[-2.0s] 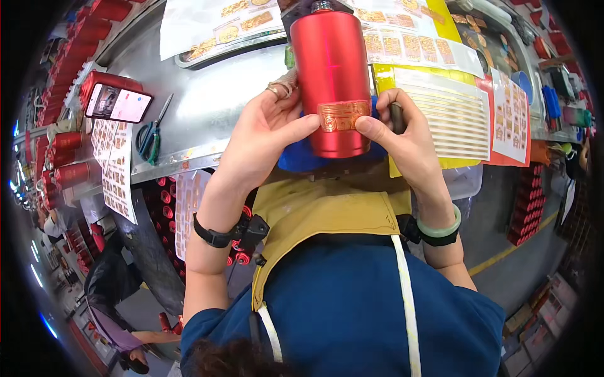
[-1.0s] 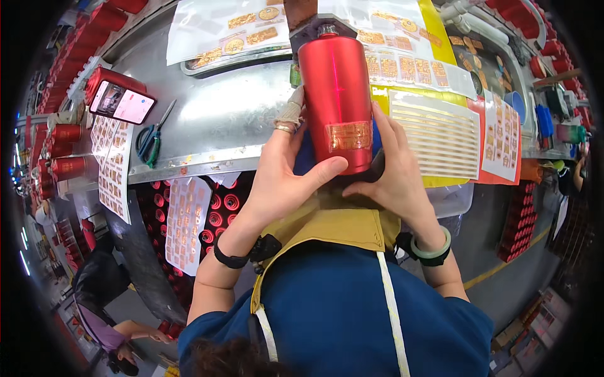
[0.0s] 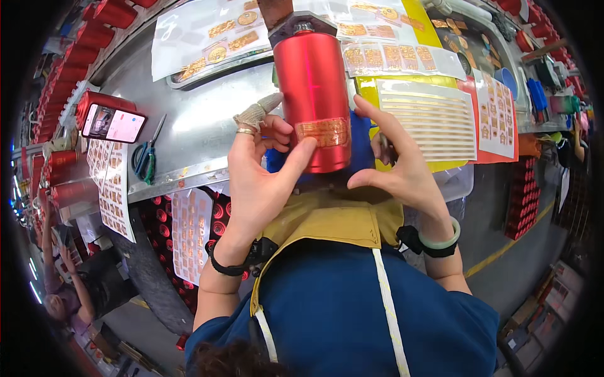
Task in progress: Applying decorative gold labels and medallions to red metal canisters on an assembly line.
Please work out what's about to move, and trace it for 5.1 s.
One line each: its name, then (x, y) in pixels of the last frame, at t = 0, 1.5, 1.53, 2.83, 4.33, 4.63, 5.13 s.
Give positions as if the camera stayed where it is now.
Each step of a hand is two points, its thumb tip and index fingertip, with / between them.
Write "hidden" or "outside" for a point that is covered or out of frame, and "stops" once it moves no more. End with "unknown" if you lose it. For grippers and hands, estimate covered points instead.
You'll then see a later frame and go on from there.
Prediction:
dark green scraper: (385, 147) (375, 124) stops
right hand: (352, 175)/(361, 98) (342, 131)/(340, 120) (342, 131)/(340, 120) (342, 134)/(340, 121) (341, 126)/(341, 119) (334, 135)/(341, 121) (332, 137)/(340, 120)

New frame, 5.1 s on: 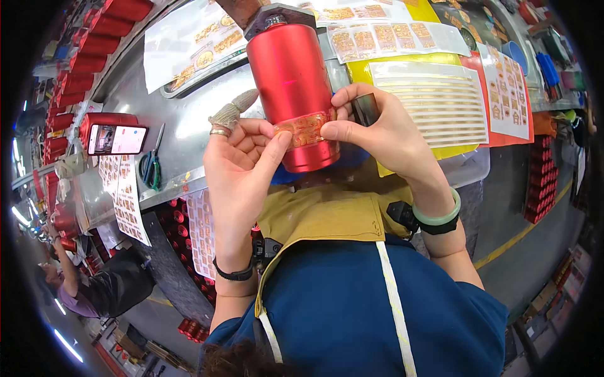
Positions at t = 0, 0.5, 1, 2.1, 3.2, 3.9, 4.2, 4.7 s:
gold decal label: (304, 129) (305, 130) (312, 127) (313, 126) (316, 130) (315, 129) (323, 126) (313, 127)
dark green scraper: (365, 109) (364, 111) (366, 110) (361, 118) hidden (315, 191) (375, 115) (350, 122)
left hand: (286, 136)/(254, 95) (280, 133)/(251, 93) (301, 127)/(258, 76) (291, 142)/(271, 116) (287, 118)/(264, 81) (311, 177)/(289, 111) (316, 153)/(311, 119) (318, 152)/(270, 114)
right hand: (320, 130)/(330, 111) (316, 137)/(334, 111) (319, 134)/(337, 107) (309, 142)/(342, 109) (336, 113)/(346, 91) (361, 182)/(344, 181) (385, 119)/(376, 103) (302, 113)/(276, 90)

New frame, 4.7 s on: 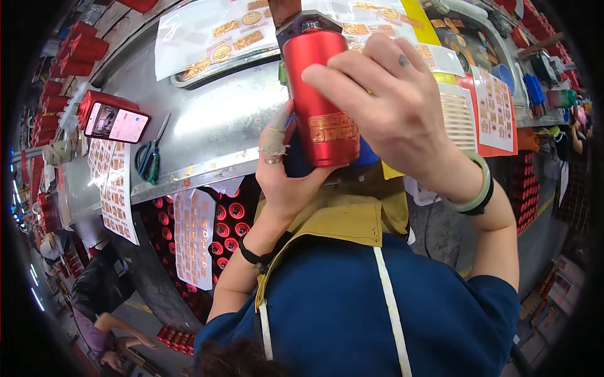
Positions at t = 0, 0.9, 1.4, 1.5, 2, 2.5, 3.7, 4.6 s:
red metal canister: (319, 99) (324, 87) (323, 96) stops
gold decal label: (332, 127) (314, 125) (314, 127) (319, 130) hidden hidden hidden hidden
dark green scraper: (379, 122) (339, 130) (398, 84) (402, 81) (413, 81) (419, 86) (351, 79) (354, 78)
left hand: (333, 153)/(295, 111) (329, 156)/(293, 99) (322, 143)/(292, 90) (327, 152)/(312, 109) (322, 153)/(343, 146) (322, 155)/(315, 117) (327, 153)/(295, 99) (326, 154)/(294, 99)
right hand: (337, 110)/(320, 85) (355, 159)/(337, 151) (399, 86)/(401, 63) (402, 83)/(405, 61) (416, 82)/(422, 58) (423, 85)/(428, 65) (358, 103)/(346, 90) (361, 101)/(349, 92)

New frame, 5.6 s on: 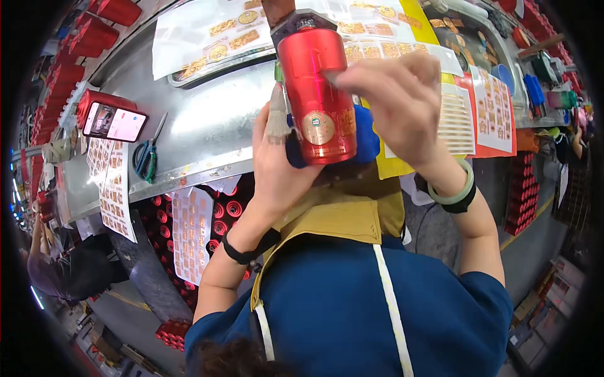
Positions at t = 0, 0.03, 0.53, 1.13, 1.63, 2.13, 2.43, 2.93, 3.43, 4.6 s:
gold decal label: hidden hidden hidden hidden (341, 122) (320, 127) (326, 126) (318, 126) (309, 124) (307, 127)
dark green scraper: (332, 77) (325, 99) (331, 95) (332, 103) (389, 42) (405, 73) (362, 98) (334, 159) (402, 115) (420, 106)
left hand: (319, 147)/(290, 91) (321, 148)/(292, 91) (323, 149)/(291, 94) (322, 148)/(290, 97) (319, 152)/(326, 113) (320, 147)/(343, 118) (321, 152)/(299, 119) (320, 153)/(295, 110) (322, 154)/(325, 145) (315, 146)/(296, 95)
right hand: (355, 99)/(343, 89) (349, 119)/(336, 112) (345, 115)/(335, 103) (348, 119)/(337, 109) (383, 43)/(389, 28) (404, 66)/(414, 51) (372, 106)/(368, 93) (356, 164)/(344, 157) (392, 129)/(398, 111) (423, 106)/(430, 89)

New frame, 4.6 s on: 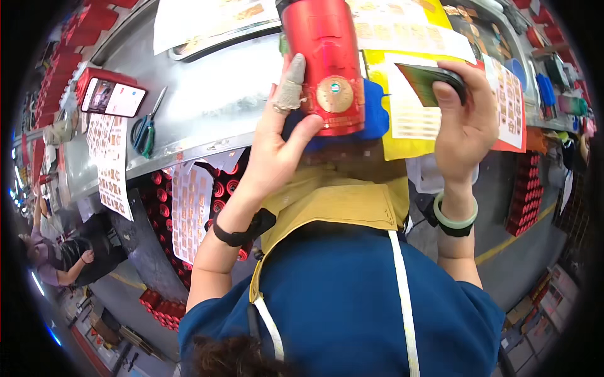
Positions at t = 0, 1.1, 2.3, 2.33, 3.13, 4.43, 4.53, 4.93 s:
dark green scraper: (429, 81) (411, 13) hidden hidden (331, 64) (315, 115) (314, 119) (354, 51)
left hand: (316, 120)/(297, 66) (333, 129)/(320, 88) (338, 125)/(290, 70) (340, 128)/(290, 71) (323, 129)/(287, 75) (335, 122)/(290, 60) (327, 123)/(289, 64) (316, 121)/(283, 65)
right hand: (433, 81)/(441, 64) (409, 16)/outside (349, 106)/(329, 85) (348, 114)/(329, 93) (361, 86)/(346, 75) (354, 114)/(339, 107) (346, 114)/(333, 104) (361, 78)/(347, 65)

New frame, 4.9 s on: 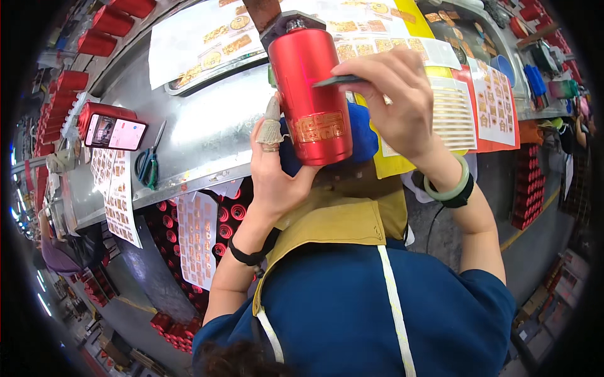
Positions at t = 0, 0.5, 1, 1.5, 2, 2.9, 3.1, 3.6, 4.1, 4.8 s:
gold decal label: hidden (317, 126) (309, 125) (322, 127) (301, 130) (295, 137) stops
dark green scraper: (338, 81) (323, 177) (350, 83) (345, 80) (414, 118) hidden hidden hidden hidden hidden
small wet gold decal piece: hidden hidden hidden hidden hidden (456, 34) (446, 21) (447, 15) (444, 19) hidden
left hand: (310, 148)/(274, 98) (327, 147)/(284, 91) (317, 150)/(282, 97) (314, 155)/(310, 126) (314, 154)/(279, 112) (312, 157)/(279, 110) (309, 159)/(279, 112) stops
right hand: (347, 106)/(332, 96) (338, 146)/(327, 145) (351, 103)/(343, 92) (350, 85)/(350, 67) (381, 121)/(407, 119) (464, 46)/(467, 44) (447, 33)/(449, 32) (448, 7)/(447, 8) (446, 12)/(447, 15) (435, 43)/(438, 40)

